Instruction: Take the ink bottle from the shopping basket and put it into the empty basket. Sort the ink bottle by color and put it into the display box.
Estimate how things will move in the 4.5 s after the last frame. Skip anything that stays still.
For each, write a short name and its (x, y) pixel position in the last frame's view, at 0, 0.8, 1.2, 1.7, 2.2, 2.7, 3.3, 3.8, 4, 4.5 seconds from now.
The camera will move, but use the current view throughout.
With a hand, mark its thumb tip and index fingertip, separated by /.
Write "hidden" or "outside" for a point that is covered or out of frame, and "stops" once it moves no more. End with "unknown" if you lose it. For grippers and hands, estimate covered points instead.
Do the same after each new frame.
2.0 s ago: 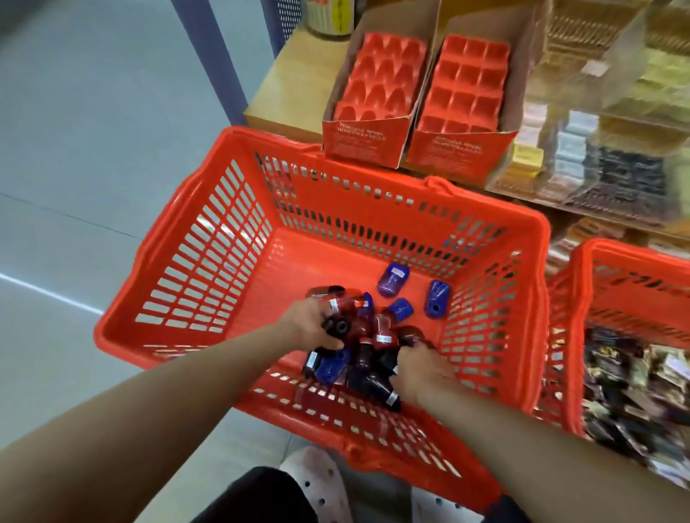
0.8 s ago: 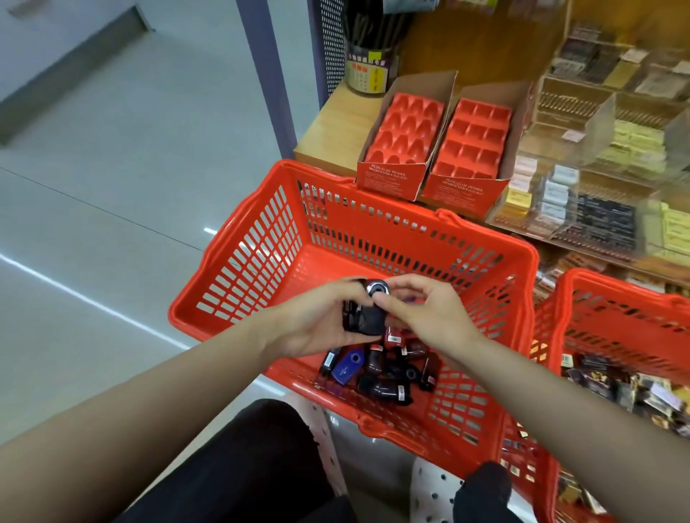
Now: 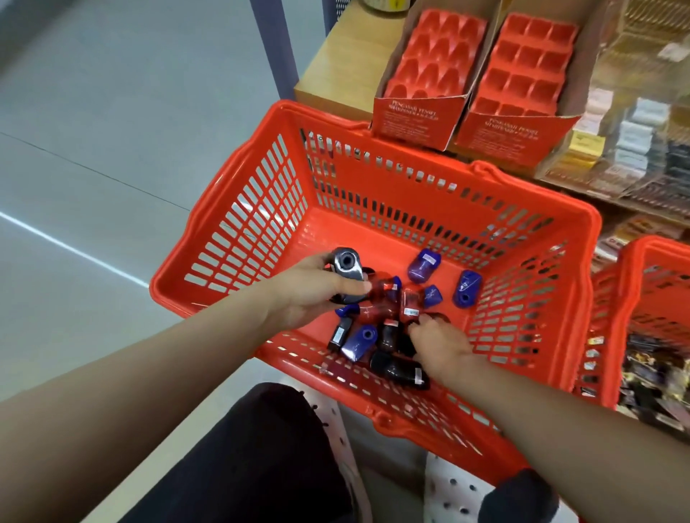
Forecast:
black ink bottle: (408, 341) (458, 277) (496, 165) (542, 97) (545, 98) (453, 20) (402, 46) (398, 61) stops
black ink bottle: (347, 272) (371, 235) (418, 184) (455, 115) (486, 104) (370, 33) (364, 85) (362, 100) (360, 103) (365, 100)
black ink bottle: hidden hidden hidden hidden (464, 94) (345, 40) (342, 85) (338, 100) (336, 102) (343, 99)
left hand: (369, 291)/(359, 262) (408, 243)/(397, 204) (445, 146)/(459, 141) (490, 96)/(479, 70) (512, 87)/(493, 50) (379, 15)/(370, 17) (374, 69)/(351, 58) (370, 86)/(345, 73) (369, 92)/(344, 77) (377, 89)/(355, 73)
right hand: (422, 352)/(415, 335) (470, 273)/(476, 236) (502, 125)/(478, 106) (552, 59)/(534, 32) (522, 61)/(533, 48) (465, 8)/outside (384, 44)/(408, 29) (396, 77)/(399, 35) (384, 82)/(393, 48) (386, 78)/(402, 49)

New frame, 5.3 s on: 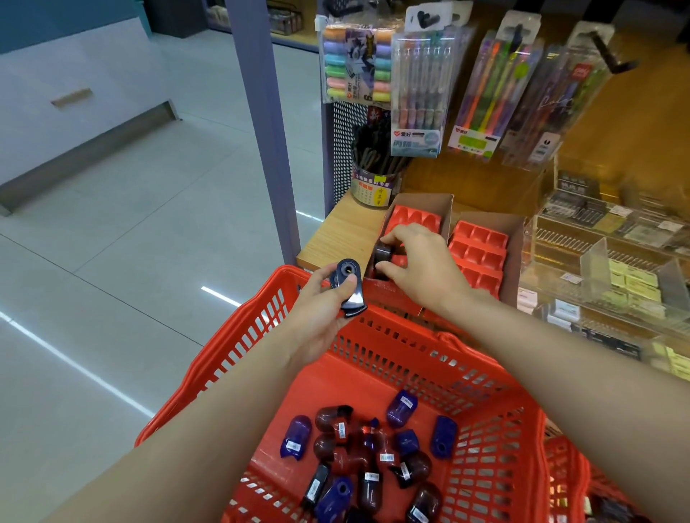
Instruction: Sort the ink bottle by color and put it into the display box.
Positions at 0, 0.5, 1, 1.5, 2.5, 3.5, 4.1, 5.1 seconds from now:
black ink bottle: (383, 257) (396, 263) (379, 260) (479, 271) (450, 287) stops
black ink bottle: (349, 286) (355, 298) (361, 301) (438, 321) (438, 329) (497, 294) (511, 278) (478, 292)
black ink bottle: (335, 283) (343, 307) hidden hidden (420, 322) (440, 303) (441, 299) (433, 319)
left hand: (356, 279)/(346, 265) (357, 291)/(364, 259) (367, 305)/(374, 275) (446, 330)/(449, 286) (450, 327)/(443, 285) (491, 321)/(478, 283) (486, 297)/(479, 279) (444, 332)/(444, 310)
right hand: (379, 264)/(384, 245) (398, 257)/(404, 245) (377, 254)/(381, 237) (476, 264)/(477, 241) (480, 256)/(475, 235) (499, 280)/(487, 278) (522, 266)/(503, 247) (466, 302)/(477, 276)

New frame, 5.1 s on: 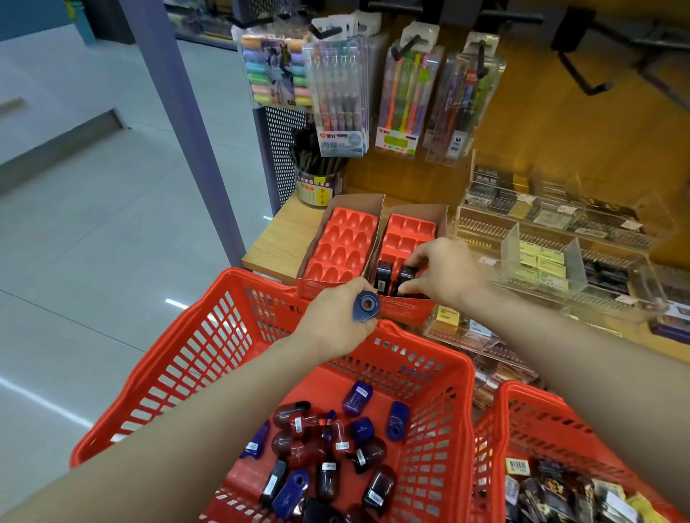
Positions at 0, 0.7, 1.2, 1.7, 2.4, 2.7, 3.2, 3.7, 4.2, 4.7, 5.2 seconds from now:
black ink bottle: (365, 306) (395, 271) (406, 269) (402, 263) (423, 278) stops
black ink bottle: (273, 483) (273, 483) (273, 483) (273, 483) (273, 483) (273, 483) (273, 483) (279, 477) (284, 493) (274, 422) (276, 419)
left hand: (375, 318)/(376, 297) (409, 269)/(422, 263) (404, 245)/(418, 261) (379, 247)/(399, 261) (379, 328)/(392, 285) (371, 327)/(389, 287) (271, 447)/(285, 439) (276, 492)/(278, 449) (296, 470)/(283, 436) (281, 404)/(299, 398) (287, 429)/(280, 421)
right hand: (396, 289)/(407, 264) (409, 246)/(395, 232) (403, 245)/(405, 243) (413, 253)/(403, 232) (412, 283)/(418, 255) (408, 288)/(416, 263) (385, 440)/(377, 437) (353, 470)/(373, 435) (355, 464)/(374, 443) (369, 440)/(364, 433) (339, 441)/(361, 438)

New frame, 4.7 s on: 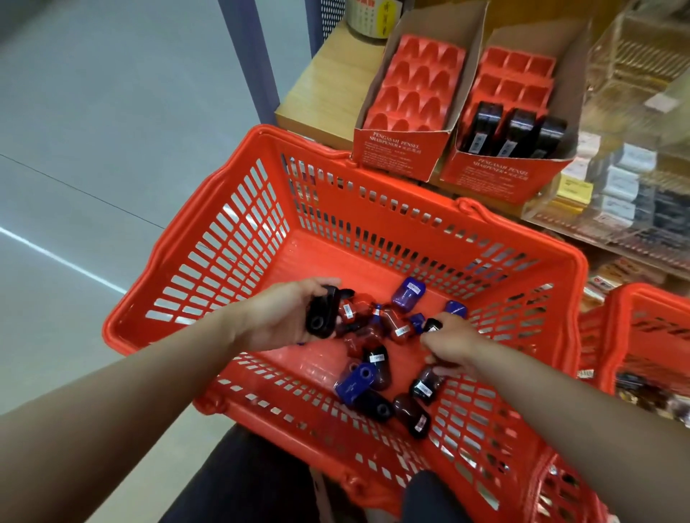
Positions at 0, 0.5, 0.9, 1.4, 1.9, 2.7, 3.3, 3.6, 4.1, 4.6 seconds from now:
black ink bottle: (321, 312) (322, 308) (316, 303) (311, 290) (303, 284) (310, 293) (336, 337) (327, 340) (335, 300) (278, 292)
black ink bottle: (373, 405) (373, 405) (373, 405) (373, 405) (373, 405) (373, 405) (361, 403) (367, 360) (348, 309) (292, 297)
blue ink bottle: (356, 383) (356, 383) (356, 383) (356, 383) (356, 383) (356, 383) (356, 383) (356, 383) (356, 383) (358, 356)
left hand: (329, 294)/(349, 289) (335, 320)/(326, 311) (331, 311)/(317, 305) (322, 305)/(316, 288) (323, 298)/(313, 289) (323, 317)/(319, 299) (346, 361)/(342, 347) (365, 334)/(357, 330) (377, 331)/(371, 297) (319, 304)/(302, 294)
right hand: (423, 337)/(417, 330) (390, 336)/(413, 334) (398, 370)/(407, 354) (362, 381)/(336, 363) (382, 391)/(376, 364) (387, 345)/(375, 320) (369, 409)/(371, 385) (368, 374)/(368, 350) (368, 315)/(359, 280) (370, 368)/(361, 335)

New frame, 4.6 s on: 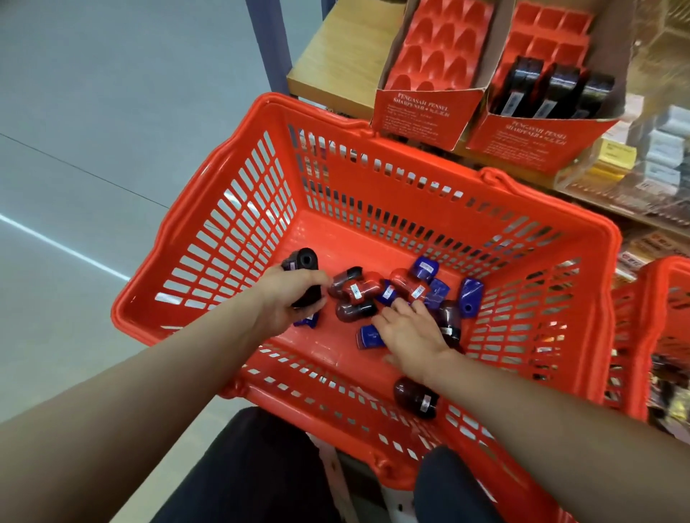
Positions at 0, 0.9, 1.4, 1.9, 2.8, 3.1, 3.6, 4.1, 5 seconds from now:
black ink bottle: (291, 270) (326, 278) (581, 359) hidden hidden hidden hidden hidden hidden
black ink bottle: (306, 275) (341, 244) hidden (489, 175) (570, 8) outside outside (480, 11) (522, 30)
blue ink bottle: (371, 336) (462, 292) hidden hidden hidden outside outside outside (552, 22)
red ink bottle: hidden (399, 285) (634, 293) (509, 210) (596, 35) (575, 22) (572, 7) (492, 73) (515, 98)
left hand: (333, 283)/(315, 272) (391, 253)/(385, 253) unknown
right hand: (384, 348)/(374, 315) (460, 295)/(422, 260) unknown

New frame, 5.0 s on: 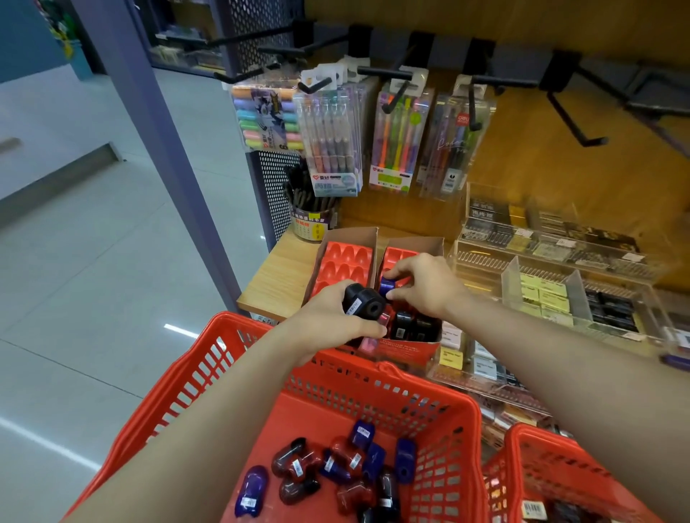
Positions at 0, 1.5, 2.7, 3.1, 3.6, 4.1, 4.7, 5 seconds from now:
black ink bottle: hidden (336, 285) (363, 259) (346, 257) (355, 273) (364, 281) stops
black ink bottle: (363, 305) (357, 288) (408, 232) (405, 232) (393, 237) (384, 244) stops
red ink bottle: (377, 329) (395, 262) (389, 260) (389, 260) (389, 260) (389, 260) (393, 254) (400, 258)
left hand: (387, 330)/(375, 304) (385, 294)/(364, 278) (372, 265)/(373, 247) (361, 261)/(352, 239) (370, 279)/(364, 263) (384, 294)/(375, 270) (384, 288)/(378, 272) (381, 288)/(372, 273)
right hand: (386, 291)/(385, 273) (383, 266)/(392, 247) (412, 226)/(413, 205) (407, 230)/(406, 208) (397, 238)/(399, 220) (386, 227)/(392, 216) (398, 240)/(394, 237) (403, 259)/(394, 255)

